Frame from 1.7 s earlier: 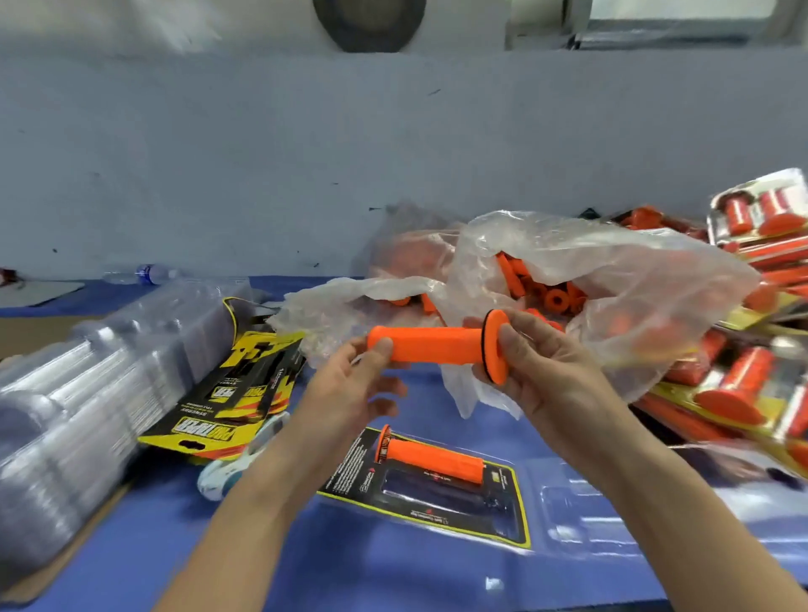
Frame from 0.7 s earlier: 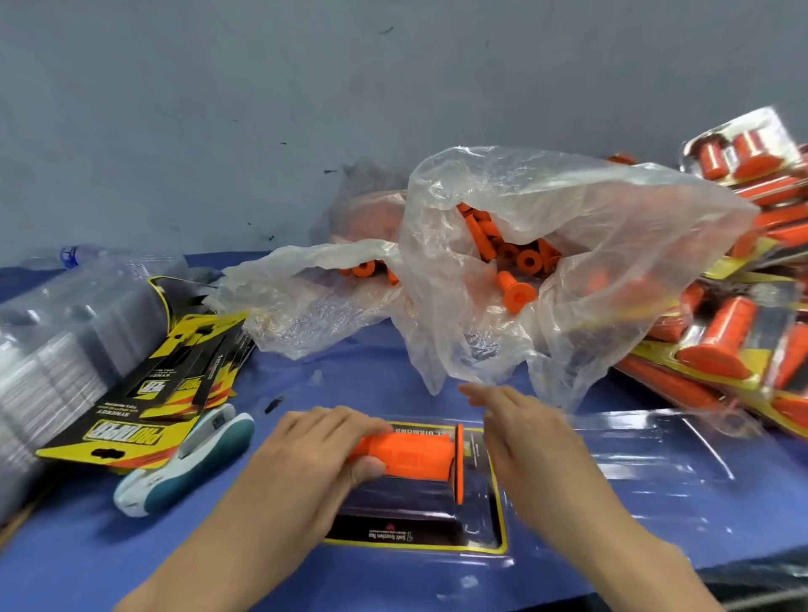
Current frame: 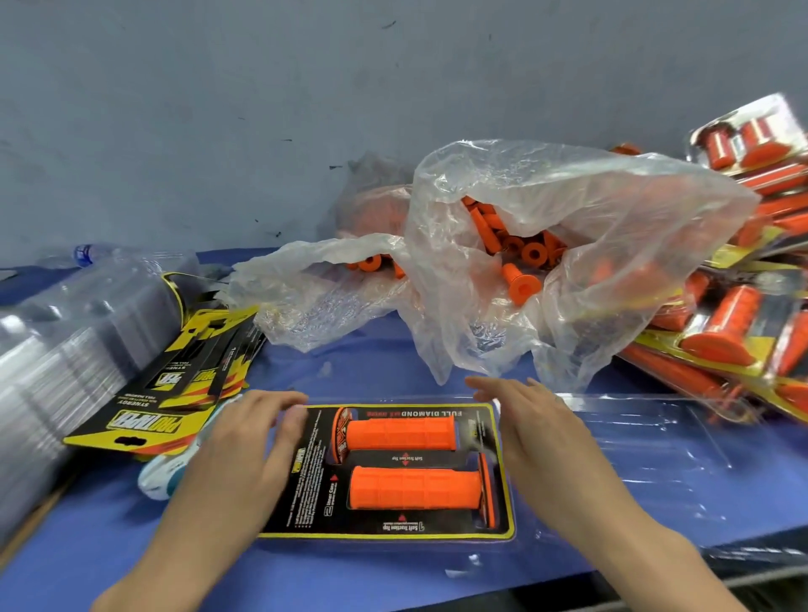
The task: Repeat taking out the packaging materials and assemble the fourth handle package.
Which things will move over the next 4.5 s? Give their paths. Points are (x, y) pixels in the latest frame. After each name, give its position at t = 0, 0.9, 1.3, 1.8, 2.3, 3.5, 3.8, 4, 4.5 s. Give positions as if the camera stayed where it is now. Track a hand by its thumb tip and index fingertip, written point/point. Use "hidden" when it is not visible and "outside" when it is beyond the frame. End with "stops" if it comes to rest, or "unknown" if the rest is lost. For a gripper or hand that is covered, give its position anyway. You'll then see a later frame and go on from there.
orange handlebar grip: (418, 488) (418, 488) (416, 458) (420, 444) (421, 447) (457, 445) (458, 438) (451, 434) (449, 433)
clear blister package with printed card: (389, 472) (357, 473) (360, 457) (367, 430) (378, 431) (408, 456) (412, 464) (406, 462) (403, 462)
left hand: (303, 406)/(309, 406) (254, 448)/(253, 480) (266, 443)/(260, 479) (404, 483)/(408, 472) (408, 478)/(382, 479) (347, 506)/(363, 481) (348, 505)/(374, 499) (348, 519)/(366, 486) (323, 523)/(357, 487)
right hand: (501, 413)/(461, 362) (539, 502)/(549, 472) (464, 525)/(459, 478) (476, 457)/(454, 460) (463, 478)/(496, 477) (485, 483)/(471, 478) (477, 473)/(453, 473) (470, 481)/(462, 477) (458, 490)/(456, 483)

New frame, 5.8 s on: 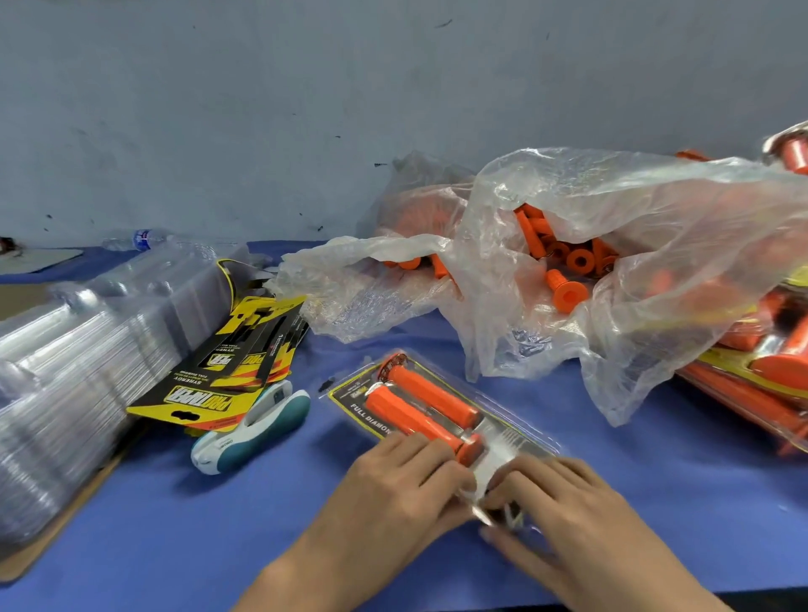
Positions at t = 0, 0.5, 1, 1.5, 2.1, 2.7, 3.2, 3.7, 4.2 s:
orange handlebar grip: (431, 394) (450, 392) (450, 405) (445, 407) (421, 393) (418, 386) (412, 379) stops
clear blister package with printed card: (439, 432) (482, 416) (499, 427) (486, 431) (452, 419) (439, 417) (426, 411) (426, 407) (435, 403)
left hand: (483, 489)/(460, 486) (404, 461)/(386, 461) (416, 473)/(405, 470) (395, 472)/(374, 475) (361, 452)/(347, 450) (397, 441)/(389, 451) (468, 478)/(471, 463) (466, 461)/(460, 462) (375, 435)/(375, 439)
right hand: (480, 537)/(490, 524) (600, 486)/(585, 453) (453, 473)/(440, 472) (496, 474)/(500, 490) (530, 462)/(539, 479) (521, 485)/(512, 474) (502, 471)/(489, 464) (515, 495)/(485, 472) (545, 481)/(514, 445)

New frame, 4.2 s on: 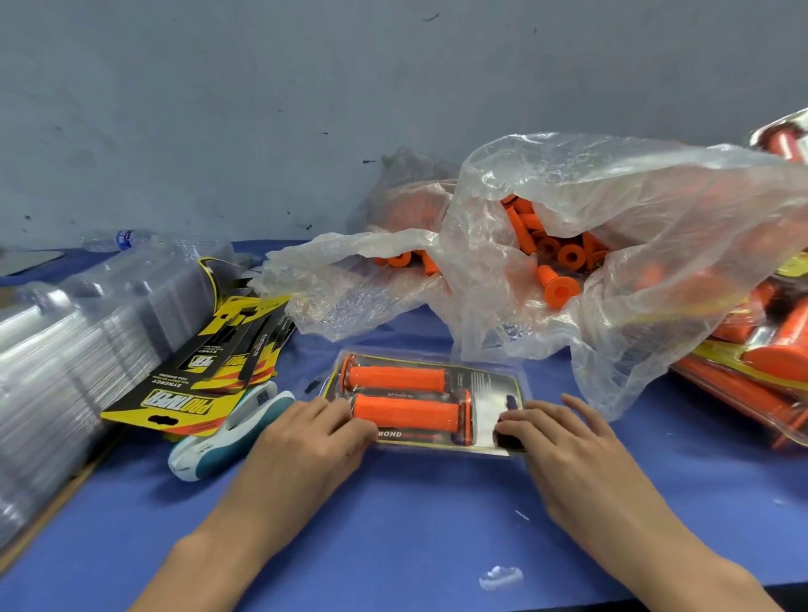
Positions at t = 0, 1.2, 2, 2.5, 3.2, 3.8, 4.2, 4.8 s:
orange handlebar grip: (394, 377) (413, 425) (432, 420) (437, 433) (444, 440) (458, 423) stops
clear blister package with printed card: (423, 401) (443, 428) (458, 412) (455, 421) (441, 421) (444, 403) (441, 403) (436, 405)
teal and white stapler: (227, 433) (227, 433) (227, 433) (227, 433) (227, 433) (227, 433) (227, 433) (265, 405)
left hand: (361, 435)/(361, 440) (424, 484)/(407, 494) (441, 475)/(420, 476) (450, 491)/(439, 498) (438, 463)/(423, 468) (408, 435)/(395, 445) (370, 441)/(357, 422) (279, 428)/(261, 409)
right hand: (537, 479)/(505, 443) (433, 527)/(434, 506) (498, 486)/(498, 491) (494, 492)/(488, 504) (526, 475)/(516, 477) (496, 455)/(506, 460) (490, 464)/(503, 466) (490, 465)/(497, 465)

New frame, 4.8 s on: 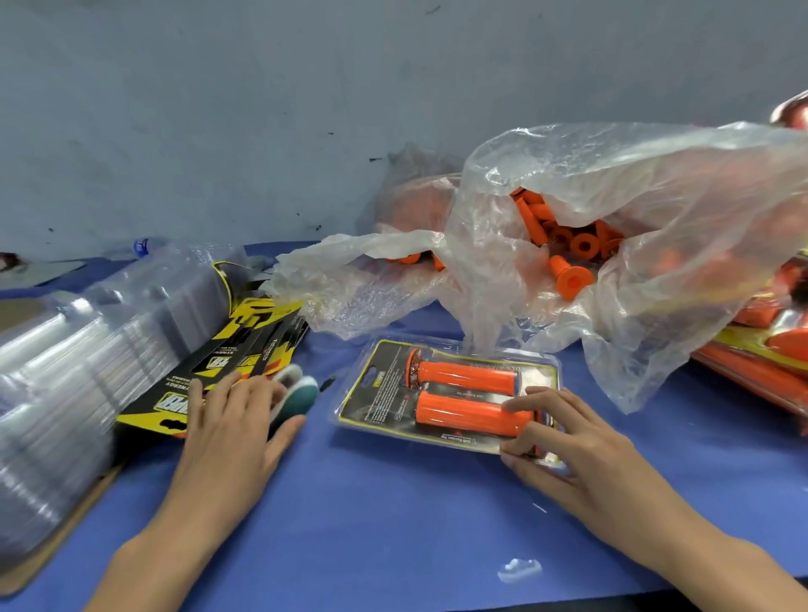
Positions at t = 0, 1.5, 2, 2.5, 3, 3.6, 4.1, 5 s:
orange handlebar grip: (472, 416) (472, 413) (459, 410) (471, 413) (480, 422) (502, 426) (524, 415) (507, 390)
clear blister package with printed card: (449, 400) (455, 398) (455, 394) (462, 396) (457, 406) (475, 422) (483, 431) (477, 430)
teal and white stapler: (280, 404) (457, 493) (457, 496) (286, 413) (252, 440) stops
left hand: (295, 427)/(277, 408) (477, 423)/(496, 481) (480, 426)/(493, 484) (313, 412)/(264, 409) (430, 492)/(437, 448) (435, 475)/(426, 478) (450, 491)/(464, 481) (379, 479)/(430, 460)
right hand: (506, 459)/(513, 459) (494, 467)/(507, 453) (488, 470)/(464, 418) (496, 447)/(483, 452) (520, 466)/(512, 461) (496, 473)/(471, 452) (475, 478)/(465, 463) (541, 476)/(488, 440)

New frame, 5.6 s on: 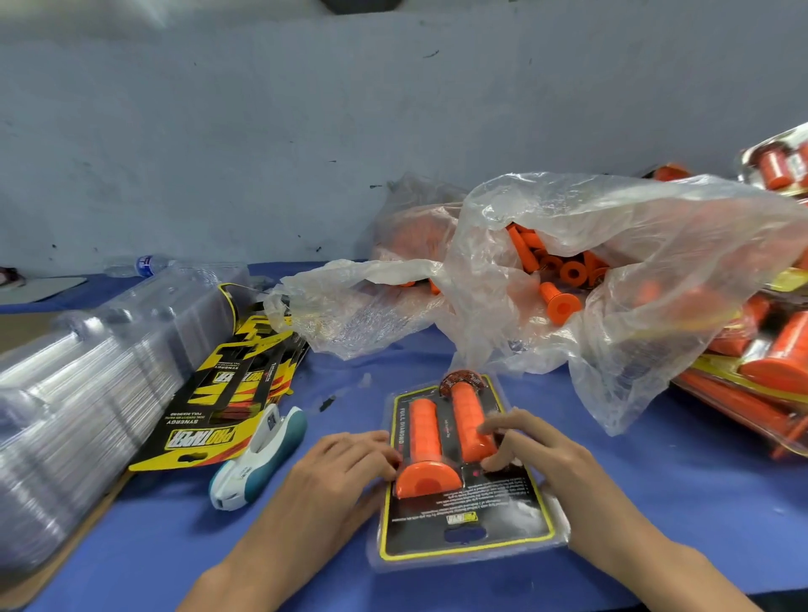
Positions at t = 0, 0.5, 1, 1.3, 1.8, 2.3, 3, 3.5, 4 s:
orange handlebar grip: (471, 419) (431, 412) (462, 407) (453, 407) (430, 404) (411, 395) (401, 402) (408, 407) (401, 402)
clear blister package with printed card: (460, 469) (446, 437) (502, 425) (498, 428) (464, 427) (439, 422) (423, 438) (425, 448) (420, 438)
left hand: (392, 487)/(391, 486) (479, 472)/(468, 476) (438, 470)/(424, 473) (425, 482)/(401, 481) (385, 471)/(364, 472) (389, 462)/(394, 454) (367, 466)/(366, 469) (346, 480)/(355, 469) (357, 457)/(354, 459)
right hand: (523, 491)/(486, 478) (476, 529)/(465, 472) (466, 485)/(456, 476) (479, 463)/(490, 478) (536, 453)/(548, 469) (523, 453)/(533, 471) (515, 482)/(481, 451) (538, 475)/(486, 433) (582, 483)/(516, 432)

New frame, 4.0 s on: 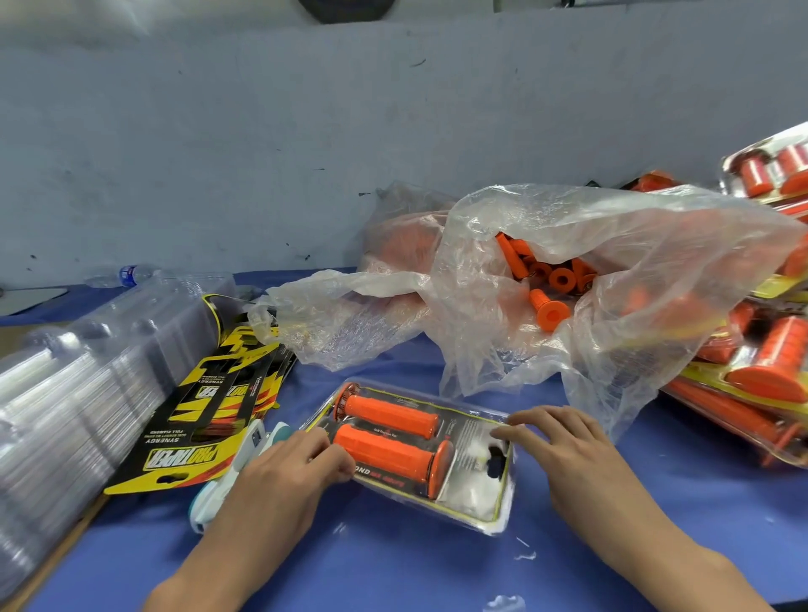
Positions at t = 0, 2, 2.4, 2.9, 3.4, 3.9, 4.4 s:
orange handlebar grip: (389, 415) (383, 410) (387, 411) (387, 406) (398, 404) (429, 409) (467, 414)
clear blister package with printed card: (409, 453) (401, 436) (405, 436) (404, 433) (409, 428) (410, 400) (436, 384)
teal and white stapler: (234, 473) hidden (423, 532) (420, 538) (342, 544) (222, 478) (222, 478)
right hand: (574, 495)/(507, 445) (458, 516)/(451, 489) (453, 519)/(474, 505) (460, 529)/(437, 459) (468, 485)/(452, 471) (486, 391)/(473, 397) (497, 351)/(466, 382)

